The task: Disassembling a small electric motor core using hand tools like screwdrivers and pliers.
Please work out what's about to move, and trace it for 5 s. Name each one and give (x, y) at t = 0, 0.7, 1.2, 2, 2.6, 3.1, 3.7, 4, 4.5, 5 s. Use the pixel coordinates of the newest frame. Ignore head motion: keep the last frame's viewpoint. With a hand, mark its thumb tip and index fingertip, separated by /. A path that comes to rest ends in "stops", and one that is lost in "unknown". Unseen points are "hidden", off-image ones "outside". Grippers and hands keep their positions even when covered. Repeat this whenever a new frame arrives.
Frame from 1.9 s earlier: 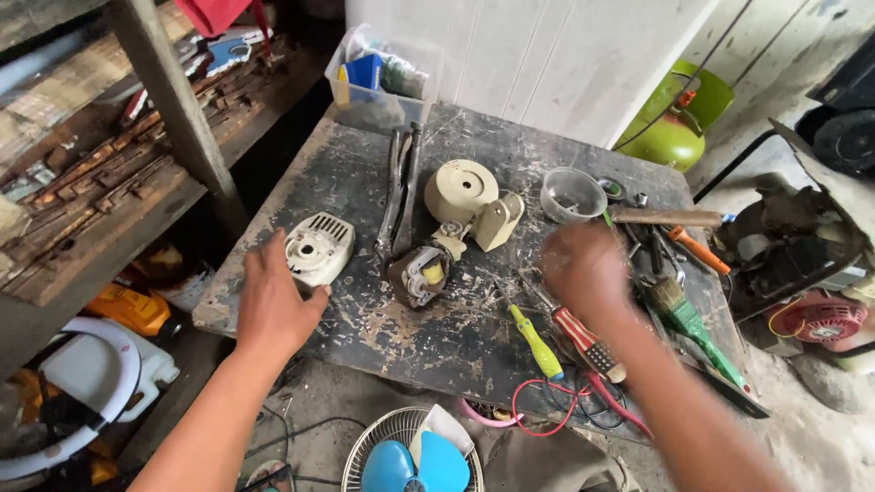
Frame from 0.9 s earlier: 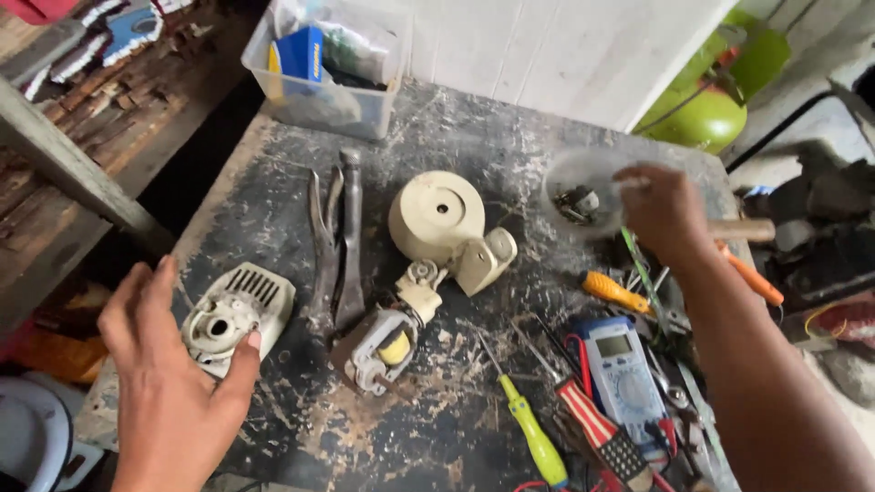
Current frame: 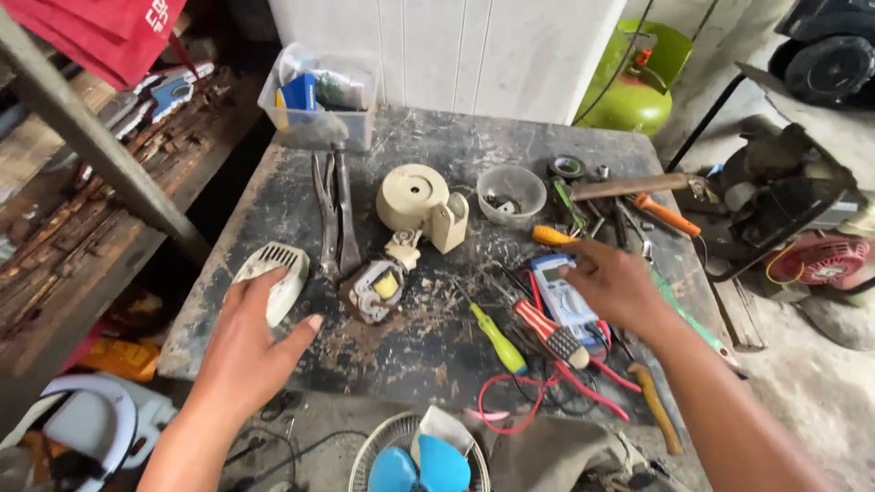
long steel locking pliers: (335, 216) (335, 216) (335, 216) (335, 216) (335, 216) (335, 216) (345, 203) (372, 206) (372, 211) (335, 271)
metal motor core with yellow coil: (375, 290) (375, 290) (383, 292) (381, 292) (384, 291) (386, 287) (386, 296) stops
lime green screwdriver: (496, 338) (496, 338) (496, 338) (496, 338) (451, 306) (491, 337) stops
left hand: (317, 318)/(285, 265) (387, 341)/(349, 278) (387, 323)/(363, 272) (385, 324)/(362, 271) (375, 329)/(363, 278) (373, 330)/(364, 280) (354, 229)/(349, 211) (380, 219)/(365, 214) (379, 225)/(361, 227) (352, 262)/(339, 259)
right hand: (562, 270)/(565, 246) (541, 379)/(536, 354) (496, 372)/(493, 331) (496, 348)/(487, 322) (446, 333)/(450, 318) (391, 313)/(408, 317) (412, 323)/(411, 325) (426, 328)/(429, 331) (427, 328)/(432, 333) (431, 329)/(428, 320)

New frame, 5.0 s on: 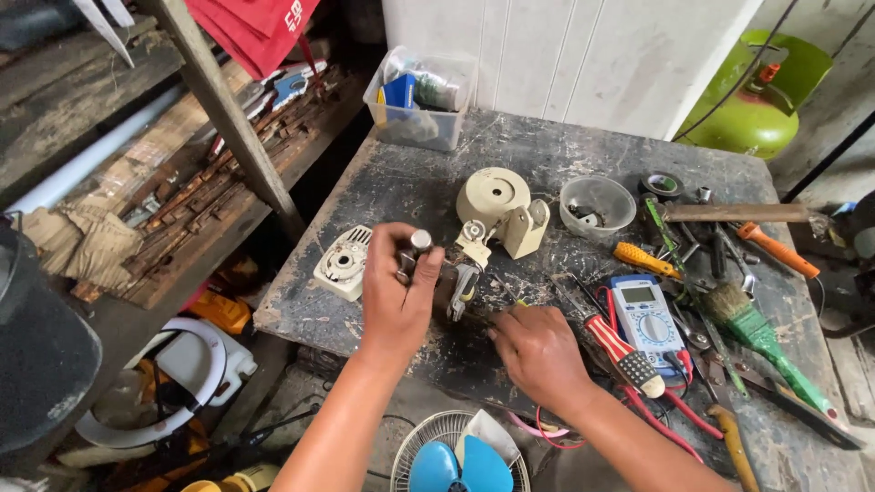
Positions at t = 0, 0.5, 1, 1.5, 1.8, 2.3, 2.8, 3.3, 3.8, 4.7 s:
long steel locking pliers: (417, 256) (417, 252) (432, 250) (416, 256) (398, 254) (415, 250) (425, 243) (435, 237) (684, 220) (772, 313)
left hand: (436, 248)/(422, 245) (424, 261)/(416, 247) (423, 254)/(423, 240) (413, 259)/(416, 233) (401, 250)/(402, 247) (399, 219)/(400, 247) (365, 218)/(376, 269) (306, 251)/(354, 287) (586, 451)/(613, 380) (447, 334)/(439, 277)
right hand: (495, 328)/(493, 319) (412, 250)/(399, 215) (432, 230)/(418, 229) (420, 221)/(401, 234) (406, 214)/(390, 232) (429, 187)/(413, 206) (433, 193)/(424, 200) (478, 181)/(458, 190) (771, 177)/(760, 188) (856, 333)/(841, 347)

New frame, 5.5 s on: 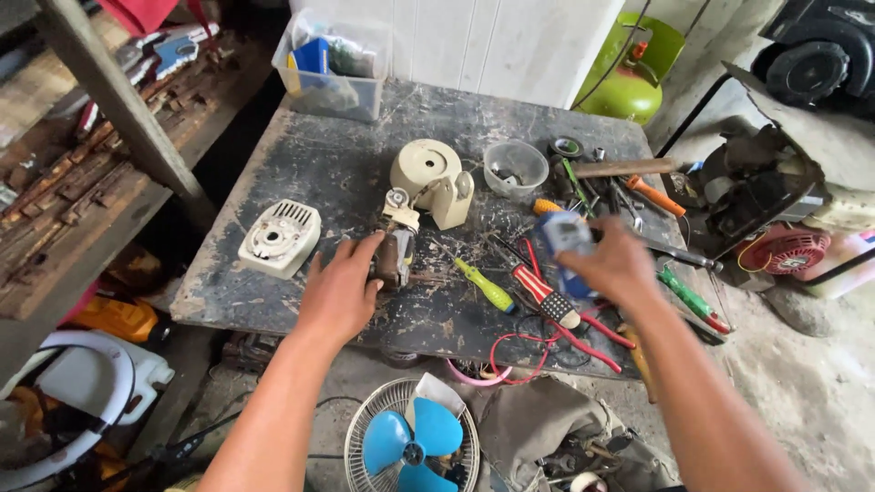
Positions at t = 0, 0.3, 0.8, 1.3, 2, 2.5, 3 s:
blue multimeter with leads: (567, 246) (698, 106) (701, 63) (705, 16) (447, 239) (335, 185) (286, 186)
stars-and-stripes handled screwdriver: (539, 291) (539, 291) (539, 291) (517, 311) stops
left hand: (376, 281)/(379, 235) (375, 282)/(379, 230) (475, 346)/(459, 264) (534, 327)/(507, 259) (450, 242)/(443, 222) (358, 197)/(349, 173) (299, 198)/(294, 174)
right hand: (553, 263)/(588, 233) (671, 129)/(748, 86) unknown

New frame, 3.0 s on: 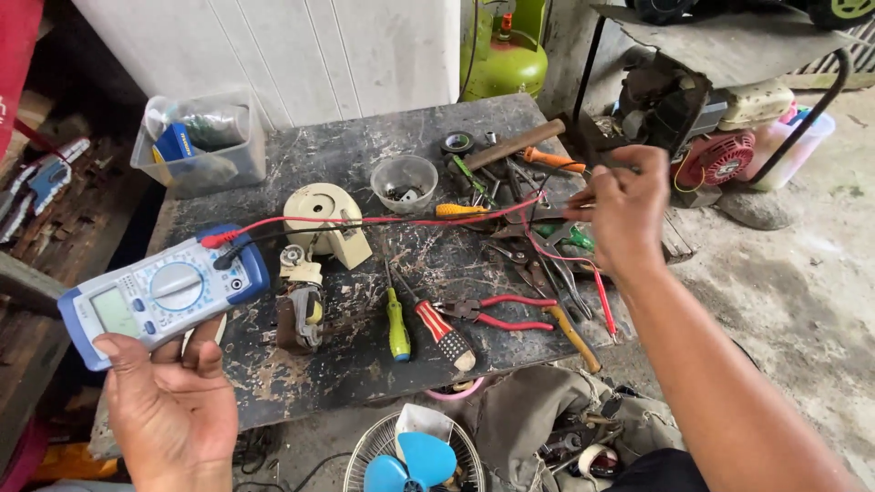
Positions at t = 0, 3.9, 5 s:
blue multimeter with leads: (164, 295) (372, 142) (372, 142)
right hand: (593, 175)/(612, 160) (403, 117)/(390, 75) (507, 367)/(496, 337)

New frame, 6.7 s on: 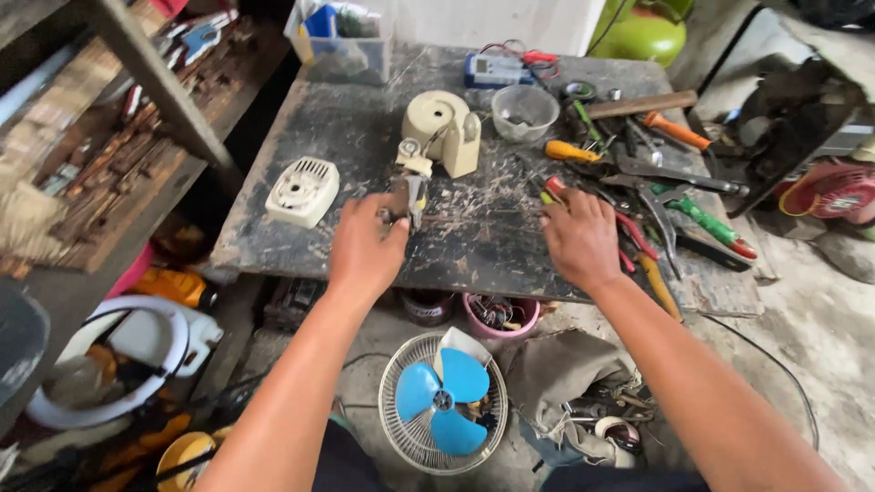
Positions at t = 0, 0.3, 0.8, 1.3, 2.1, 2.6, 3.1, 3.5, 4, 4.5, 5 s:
metal motor core with yellow coil: (407, 200) (407, 199) (405, 202) (395, 212) (395, 224) stops
beige round fan housing with bracket: (442, 126) (442, 126) (442, 126) (442, 126) (450, 112) (440, 150) stops
lime green screwdriver: (547, 200) (550, 203) (550, 203) (550, 203) (550, 203) (550, 203) (550, 203) (550, 203) (538, 203) (538, 208) (540, 218)
left hand: (403, 227)/(388, 206) (425, 219)/(386, 196) (403, 211)/(380, 197) (385, 220)/(372, 203) (376, 219)/(371, 204) (378, 224)/(376, 209) (377, 217)/(386, 207) (384, 233)/(384, 210) (398, 244)/(392, 219) (394, 230)/(388, 213) (381, 213)/(377, 202)
right hand: (543, 223)/(548, 213) (541, 224)/(547, 215) (542, 229)/(547, 219) (476, 189)/(491, 152) (490, 150)/(476, 117) (468, 171)/(487, 155) (521, 231)/(532, 184) (567, 251)/(572, 228) (564, 247)/(557, 230) stops

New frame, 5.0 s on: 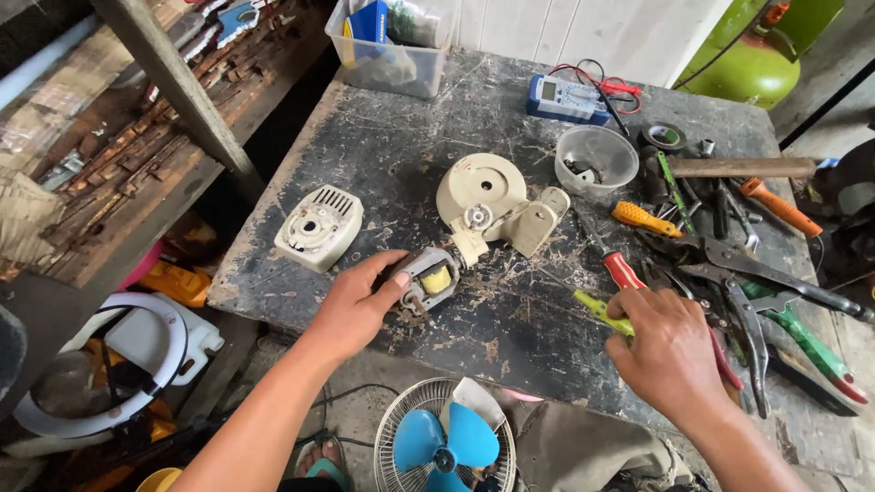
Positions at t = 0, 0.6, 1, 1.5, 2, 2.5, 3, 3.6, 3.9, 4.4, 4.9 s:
metal motor core with yellow coil: (428, 279) (427, 278) (428, 280) (433, 282) (430, 279) (443, 286) (446, 286) (444, 284) (448, 285) (451, 288) (446, 282)
stars-and-stripes handled screwdriver: (622, 272) (622, 272) (622, 272) (622, 272) (622, 272) (629, 279) (570, 372) (546, 369) (543, 383) (531, 392) (548, 378)
left hand: (407, 274)/(405, 251) (404, 275)/(410, 254) (403, 286)/(408, 255) (411, 310)/(419, 267) (403, 299)/(403, 264) (429, 316)/(419, 277) (420, 310)/(422, 270) (420, 310)/(422, 272) (431, 319)/(426, 272) (444, 324)/(427, 279) (443, 321)/(426, 275)
right hand: (618, 337)/(616, 317) (613, 343)/(608, 317) (612, 341)/(605, 314) (611, 333)/(606, 304) (590, 327)/(588, 301) (633, 303)/(644, 278) (596, 383)/(587, 360) (568, 385)/(554, 358) (566, 392)/(540, 375) (548, 415)/(526, 382) (546, 393)/(536, 361)

